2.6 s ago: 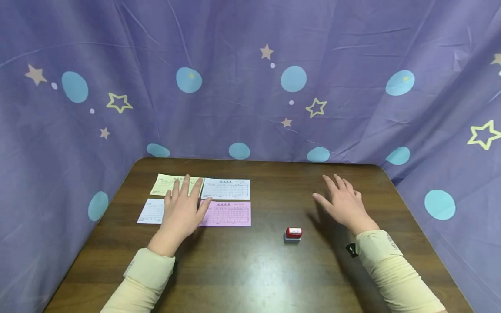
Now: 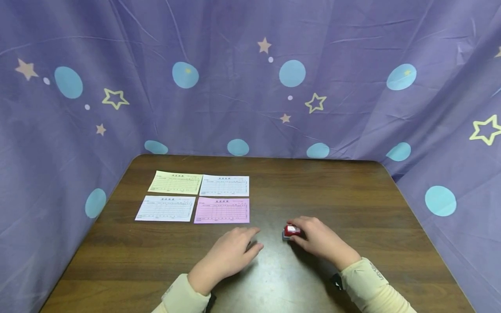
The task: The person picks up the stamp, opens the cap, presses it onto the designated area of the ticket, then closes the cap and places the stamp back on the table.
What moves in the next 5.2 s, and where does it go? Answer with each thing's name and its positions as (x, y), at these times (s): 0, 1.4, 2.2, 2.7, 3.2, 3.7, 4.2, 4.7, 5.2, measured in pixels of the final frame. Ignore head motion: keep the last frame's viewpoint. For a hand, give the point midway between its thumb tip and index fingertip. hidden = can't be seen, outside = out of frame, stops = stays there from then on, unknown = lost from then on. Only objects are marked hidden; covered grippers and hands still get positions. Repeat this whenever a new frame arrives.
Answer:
red stamp: (292, 230) (285, 231) (278, 237) stops
pale blue stamp cap: (288, 238) (276, 234) (266, 241) stops
left hand: (255, 238) (260, 240) (263, 248) stops
right hand: (283, 232) (277, 237) (269, 243) (268, 243) (269, 239) stops

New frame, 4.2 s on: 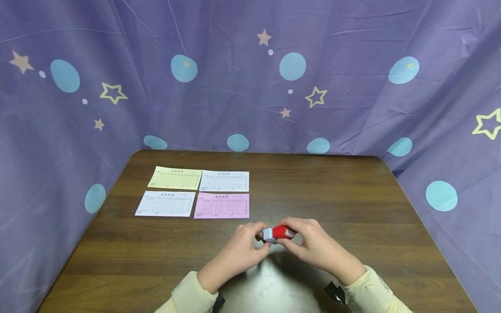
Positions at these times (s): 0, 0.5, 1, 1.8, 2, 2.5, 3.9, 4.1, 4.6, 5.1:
right hand: (270, 236) (271, 235) (270, 234) (269, 234) (269, 234) (269, 234) (270, 235) (271, 234) (275, 232) (278, 230)

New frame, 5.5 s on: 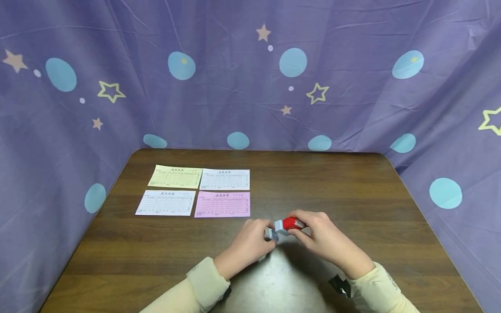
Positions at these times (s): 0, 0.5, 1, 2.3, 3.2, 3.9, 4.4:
red stamp: (290, 223) (291, 223) (298, 224) (302, 218) (301, 212) (300, 209) (298, 208)
pale blue stamp cap: (272, 235) (279, 235) (287, 237) (288, 240) (283, 239) stops
left hand: (268, 237) (271, 239) (277, 242) (275, 241) (268, 237) (241, 223) (213, 220)
right hand: (281, 228) (283, 228) (289, 227) (295, 221) (293, 214) (293, 209) (291, 209)

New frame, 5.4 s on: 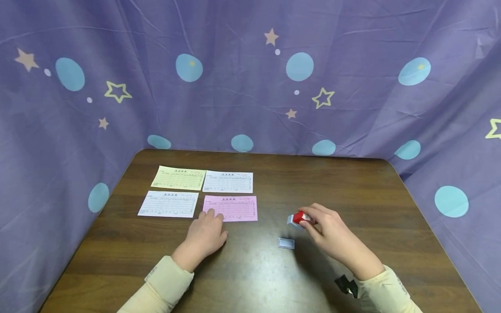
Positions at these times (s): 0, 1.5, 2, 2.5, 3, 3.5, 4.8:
red stamp: (299, 217) (299, 220) (298, 220) (298, 219) (296, 220) (291, 219) (289, 222)
pink ticket: (230, 208) (251, 216) (252, 216) (259, 220) (266, 220) (270, 221) (272, 221)
left hand: (218, 229) (236, 238) (237, 240) (243, 243) (251, 244) (255, 245) (257, 245)
right hand: (293, 218) (293, 221) (293, 221) (292, 221) (290, 220) (285, 219) (285, 226)

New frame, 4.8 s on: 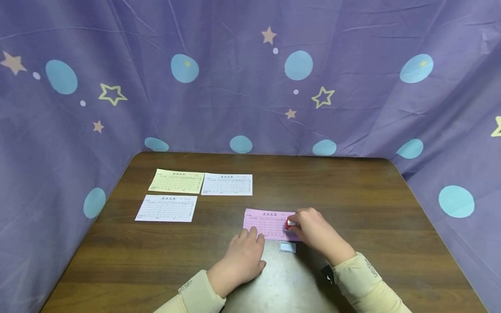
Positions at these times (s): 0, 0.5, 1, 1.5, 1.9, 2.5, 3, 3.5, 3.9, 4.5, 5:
red stamp: (290, 225) (290, 225) (289, 225) (289, 224) (290, 224) (294, 219) (298, 219) (304, 230) (305, 235) (307, 245) (310, 245)
pink ticket: (272, 224) (272, 224) (272, 224) (272, 224) (272, 224) (272, 224) (274, 223) (280, 220) (284, 217) (297, 214) (313, 214)
left hand: (257, 250) (257, 254) (256, 253) (256, 254) (256, 254) (257, 251) (251, 254) (259, 249) (260, 245) (269, 239) (284, 239)
right hand: (285, 229) (285, 229) (284, 229) (283, 229) (284, 229) (288, 219) (293, 221) (298, 231) (298, 236) (299, 245) (303, 247)

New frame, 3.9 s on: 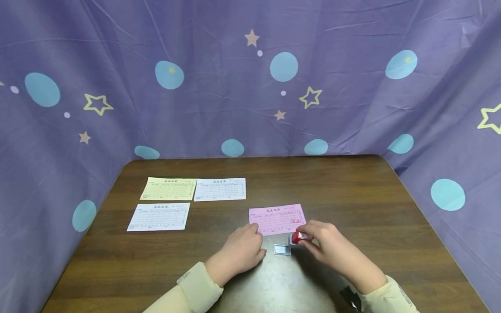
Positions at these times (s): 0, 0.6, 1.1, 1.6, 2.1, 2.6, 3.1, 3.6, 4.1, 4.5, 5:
red stamp: (297, 237) (300, 247) (302, 247) (304, 251) (310, 255) (313, 258) (316, 265) (320, 267) (321, 265) (322, 265) (320, 258)
pink ticket: (277, 219) (290, 215) (306, 214) (314, 214) (322, 215) (329, 216) (331, 215) (333, 215) stops
left hand: (254, 249) (263, 242) (278, 242) (287, 241) (294, 239) (301, 241) (303, 238) (305, 238) (305, 241) (304, 237) (283, 236)
right hand: (291, 238) (292, 248) (296, 249) (297, 252) (302, 256) (306, 259) (310, 267) (313, 269) (314, 267) (315, 266) (312, 261)

